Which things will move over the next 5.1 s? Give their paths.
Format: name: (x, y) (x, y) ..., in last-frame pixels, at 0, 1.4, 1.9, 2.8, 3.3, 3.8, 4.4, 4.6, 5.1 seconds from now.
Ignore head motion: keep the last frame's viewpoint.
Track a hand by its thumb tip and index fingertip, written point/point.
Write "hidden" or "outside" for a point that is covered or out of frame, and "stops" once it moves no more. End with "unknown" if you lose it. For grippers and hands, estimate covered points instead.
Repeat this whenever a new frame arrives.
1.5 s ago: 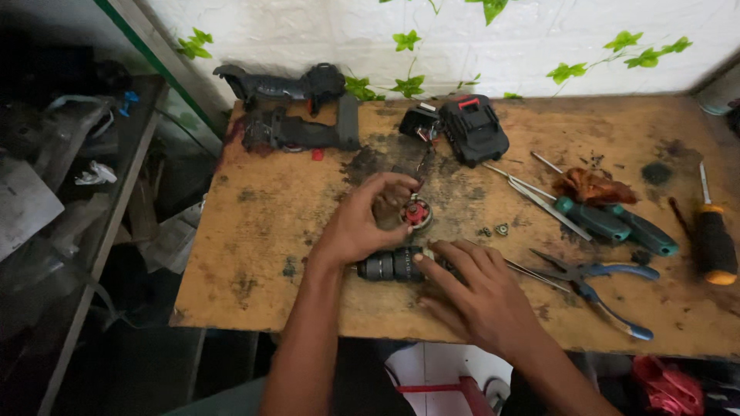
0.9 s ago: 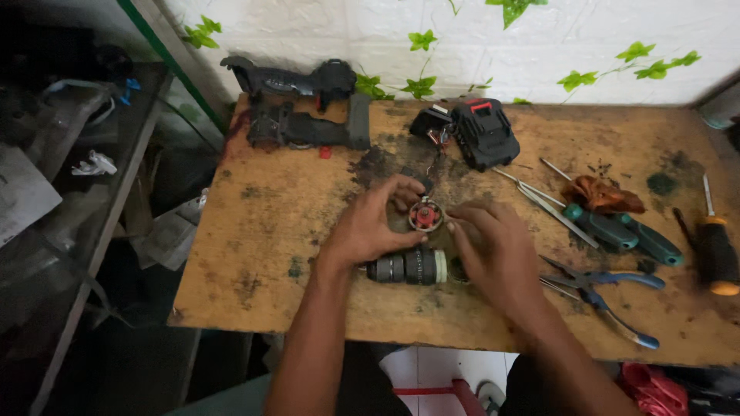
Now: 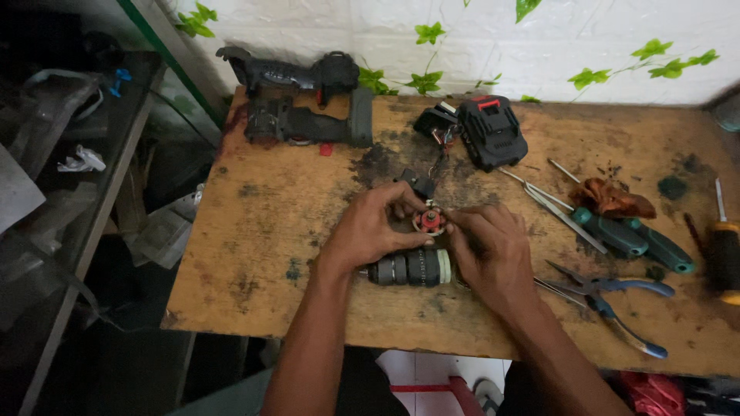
black drill chuck with pale collar: (410, 268) (410, 268) (410, 268) (422, 276) (446, 288) (446, 290) (442, 292) (440, 290) (442, 285)
pale round gear housing: (465, 271) (465, 271) (465, 271) (505, 278) (493, 286) stops
left hand: (433, 238)/(423, 206) (428, 237)/(421, 199) (450, 299)/(418, 230) (449, 311)/(419, 263) (453, 317)/(456, 270) (456, 325)/(458, 274) (464, 325)/(451, 270) (465, 323)/(449, 268) (476, 317)/(458, 259)
right hand: (448, 223)/(445, 217) (470, 219)/(459, 215) (467, 281)/(471, 251) (494, 297)/(510, 259) (497, 295)/(489, 262) (494, 303)/(479, 257) (486, 303)/(488, 260) (492, 303)/(495, 260) (489, 305)/(492, 264)

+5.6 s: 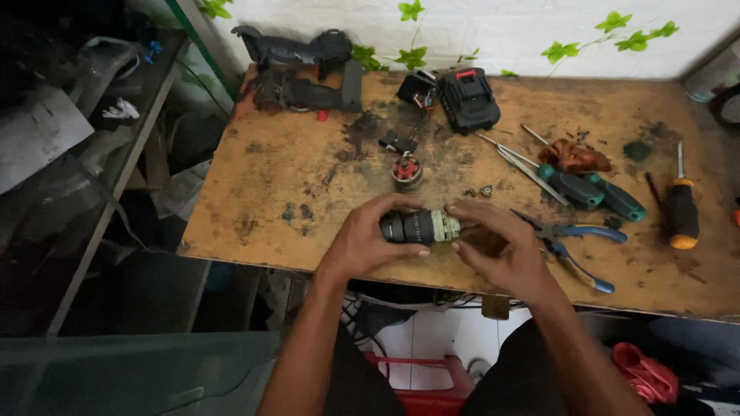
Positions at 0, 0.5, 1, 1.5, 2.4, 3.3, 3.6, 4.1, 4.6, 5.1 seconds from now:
black drill chuck with pale collar: (412, 226) (411, 228) (415, 232) (416, 223) (415, 225) (415, 227) (416, 231) (402, 221) (372, 202) (362, 196)
pale round gear housing: (451, 225) (452, 226) (453, 228) (456, 223) (458, 225) (456, 228) (456, 231) (467, 223) (456, 226) (440, 236)
left hand: (431, 256)/(423, 201) (429, 248)/(419, 209) (429, 257)/(427, 207) (432, 239)/(428, 200) (426, 237)/(423, 203) (427, 228)/(425, 200) (434, 266)/(431, 203) (415, 240)/(412, 191) (401, 221)/(369, 179) (385, 212)/(352, 175)
right hand: (450, 238)/(446, 203) (455, 241)/(452, 205) (456, 240)/(454, 205) (457, 237)/(458, 201) (457, 239)/(462, 204) (458, 242)/(458, 210) (457, 244)/(459, 213) (470, 236)/(471, 206) (455, 243)/(467, 225) (440, 251)/(445, 236)

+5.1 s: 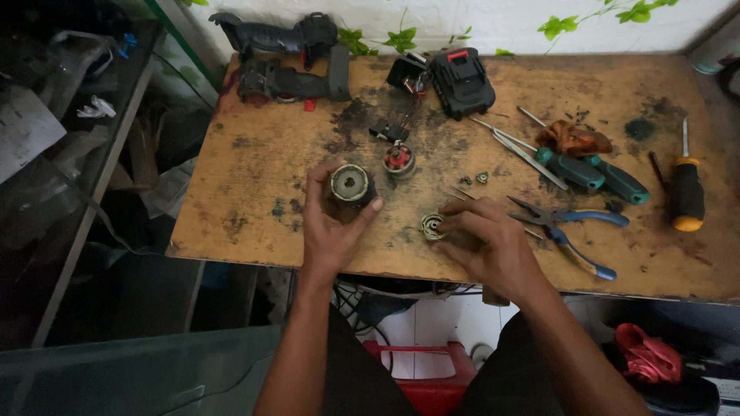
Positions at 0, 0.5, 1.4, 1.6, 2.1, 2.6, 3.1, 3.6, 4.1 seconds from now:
black drill chuck with pale collar: (350, 188) (350, 193) (363, 194) stops
left hand: (374, 204)/(339, 167) (375, 204)/(354, 166) (382, 209)/(371, 166) (382, 210)/(372, 169) (383, 213)/(374, 171) (382, 212)/(373, 170) stops
right hand: (434, 242)/(439, 227) (473, 198)/(478, 189) (461, 174)/(461, 178) (468, 177)/(464, 181) (491, 172)/(484, 168) (484, 180)/(477, 176) (490, 186)/(477, 176) (488, 191)/(483, 181) (492, 178)/(490, 169)

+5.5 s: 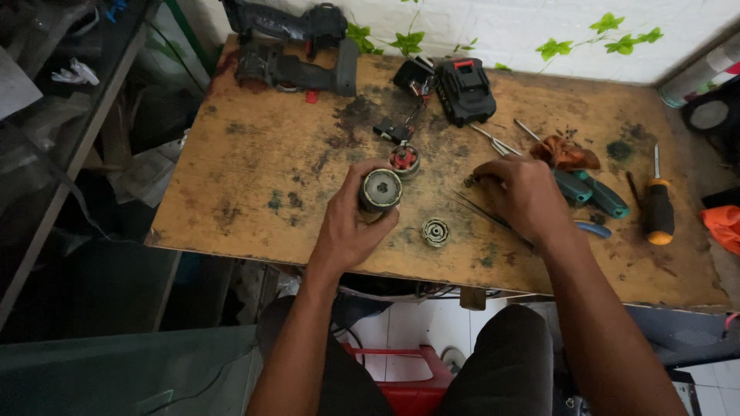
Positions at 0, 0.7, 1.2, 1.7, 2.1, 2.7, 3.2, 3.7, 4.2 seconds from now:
black drill chuck with pale collar: (379, 192) (379, 192) (375, 177) (385, 178) (397, 185) (406, 193) (390, 189) stops
pale round gear housing: (436, 232) (436, 232) (436, 232) (436, 232) (436, 232) (436, 232) (436, 232) (436, 232) (463, 199)
small triangular metal piece: (474, 178) hidden hidden hidden hidden hidden (497, 173) hidden hidden
left hand: (392, 209)/(389, 165) (394, 205)/(389, 161) (388, 188)/(373, 148) (385, 203)/(389, 156) (395, 214)/(399, 155) (406, 222)/(415, 164) (494, 165)/(502, 132) (470, 244)/(455, 198) (481, 208)/(472, 169)
right hand: (487, 179)/(476, 173) (480, 180)/(470, 170) (476, 181)/(474, 169) (476, 180)/(474, 175) (486, 176)/(484, 172) (489, 176)/(489, 171) (504, 169)/(505, 164) (484, 175)/(483, 169) (505, 169)/(498, 159)

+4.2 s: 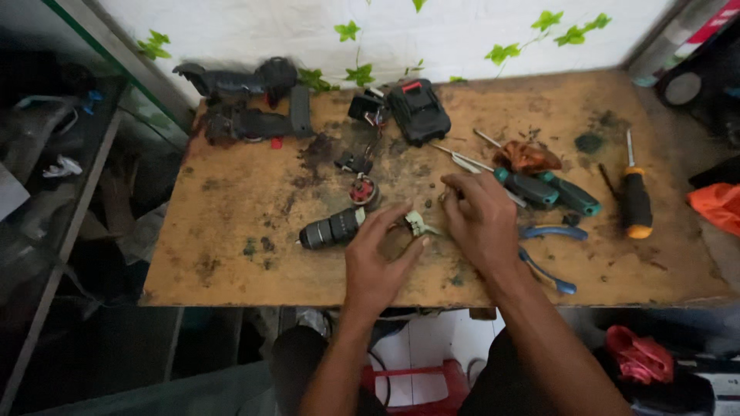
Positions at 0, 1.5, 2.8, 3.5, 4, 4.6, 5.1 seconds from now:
left hand: (423, 233)/(408, 196) (410, 234)/(404, 205) (413, 237)/(399, 209) (408, 237)/(399, 204) (405, 238)/(399, 207) stops
right hand: (453, 187)/(444, 179) (420, 223)/(420, 218) (417, 228)/(422, 228) (414, 231)/(415, 226) (414, 234)/(416, 226) (418, 234)/(421, 231) (414, 234)/(419, 232)

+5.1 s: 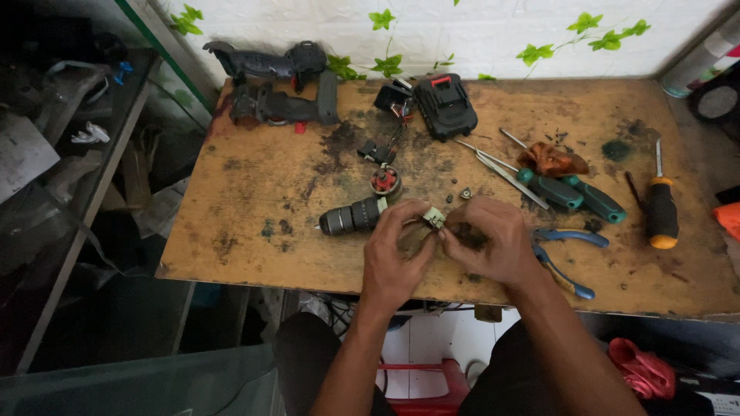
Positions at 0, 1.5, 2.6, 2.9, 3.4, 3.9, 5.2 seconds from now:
left hand: (433, 233)/(427, 202) (439, 231)/(425, 195) (438, 230)/(442, 223) (438, 230)/(442, 224) (440, 232)/(430, 208) (437, 229)/(426, 207) (436, 230)/(438, 219)
right hand: (439, 226)/(444, 225) (451, 214)/(446, 215) stops

